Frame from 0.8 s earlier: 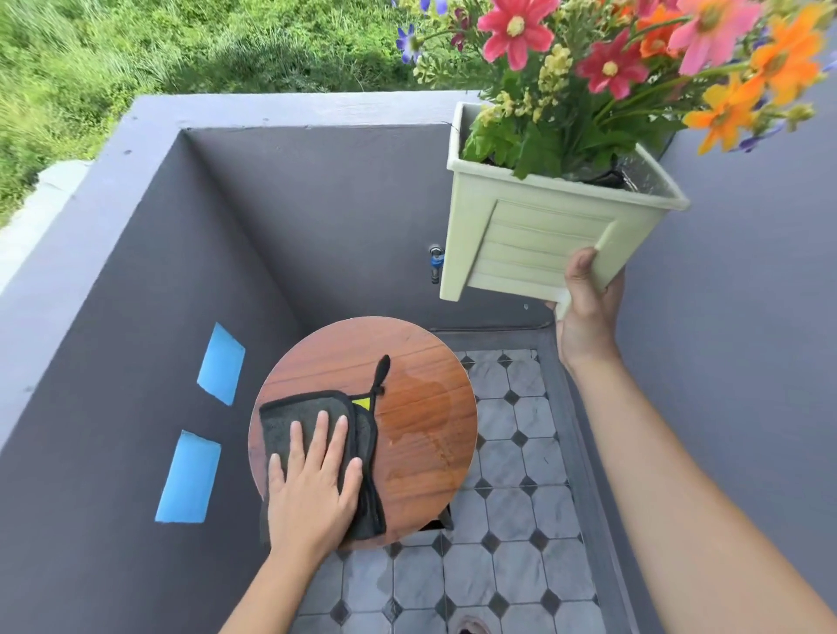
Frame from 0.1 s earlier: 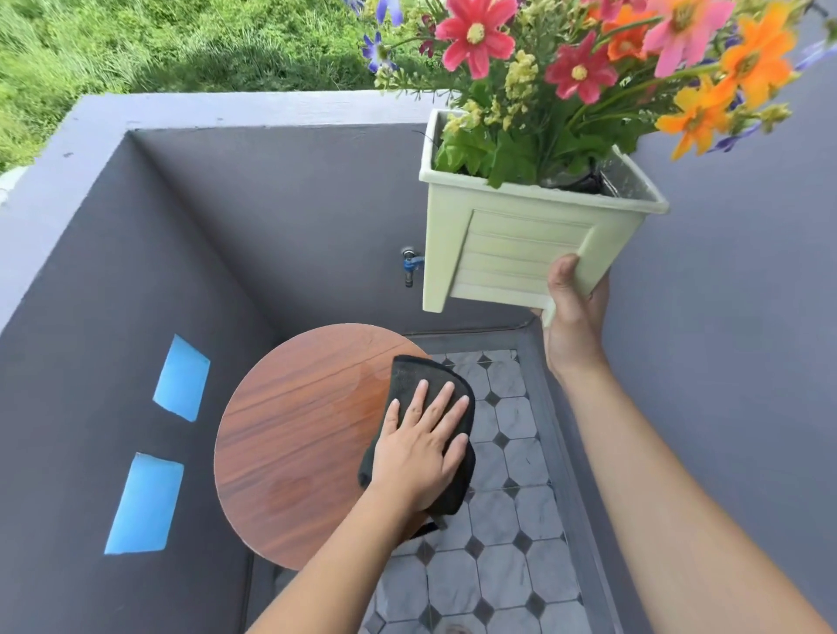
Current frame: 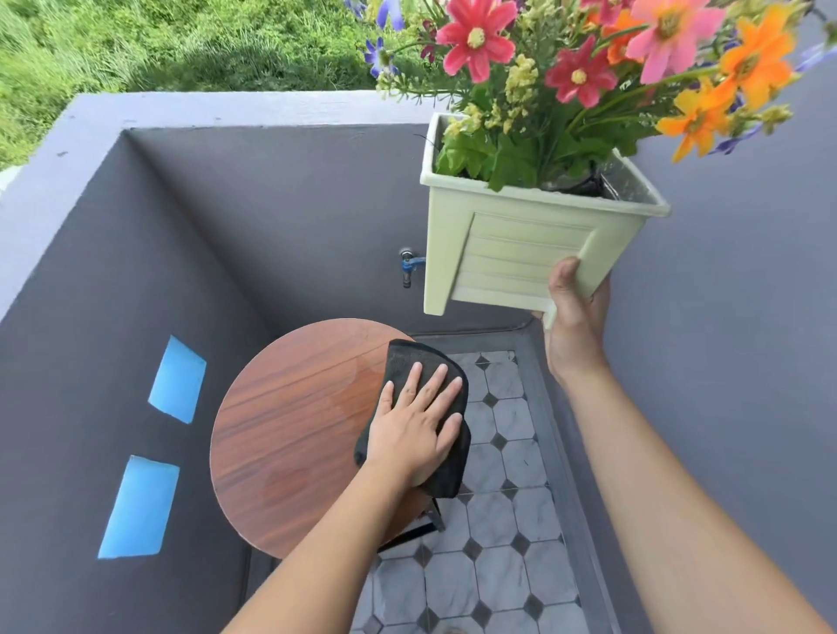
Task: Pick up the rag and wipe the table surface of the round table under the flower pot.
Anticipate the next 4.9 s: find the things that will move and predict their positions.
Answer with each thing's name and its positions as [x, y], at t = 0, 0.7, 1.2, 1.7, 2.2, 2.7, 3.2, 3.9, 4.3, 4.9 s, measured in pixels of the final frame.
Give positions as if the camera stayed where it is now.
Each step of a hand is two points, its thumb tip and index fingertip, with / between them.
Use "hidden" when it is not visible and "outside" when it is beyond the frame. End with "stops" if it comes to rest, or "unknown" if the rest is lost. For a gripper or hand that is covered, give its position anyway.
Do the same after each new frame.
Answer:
dark gray rag: [416, 416] [377, 387] [305, 401] [298, 452] [271, 490] [251, 505] [243, 519] [233, 519] [236, 520] [224, 536]
cream flower pot with colorful flowers: [539, 186] [519, 180] [491, 195] [459, 201] [389, 295] [295, 404] [280, 460] [305, 491] [310, 468] [310, 468]
left hand: [458, 412]/[459, 375] [390, 370]/[377, 336] [314, 387]/[294, 356] [303, 436]/[276, 404] [254, 481]/[199, 474] [219, 484]/[239, 493] [220, 503]/[236, 491] [222, 502]/[231, 479] [232, 491]/[242, 479] [207, 519]/[205, 519]
right hand: [564, 249]/[557, 260] [548, 246]/[553, 224] [525, 261]/[527, 241] [504, 271]/[507, 252] [442, 349]/[452, 344] [366, 431]/[377, 399] [366, 465]/[378, 431] [373, 477]/[396, 478] [417, 479]/[433, 440] [445, 515]/[461, 488]

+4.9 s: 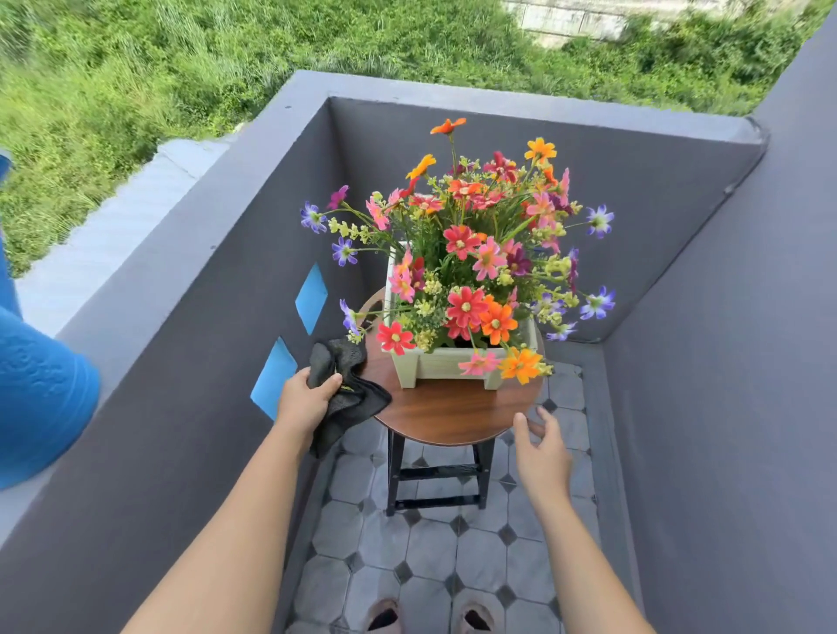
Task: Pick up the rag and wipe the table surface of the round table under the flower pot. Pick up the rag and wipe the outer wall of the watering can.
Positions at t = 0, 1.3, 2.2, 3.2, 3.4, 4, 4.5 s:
dark gray rag: [344, 392] outside outside outside outside [605, 509] [554, 506]
blue watering can: [37, 392] [37, 392] [1, 379] [785, 369] [775, 456] [559, 508] [527, 508]
left hand: [336, 375]/[334, 375] outside outside outside outside [614, 504]/[592, 487] [559, 504]/[548, 495]
right hand: [517, 420]/[530, 412] outside outside unknown

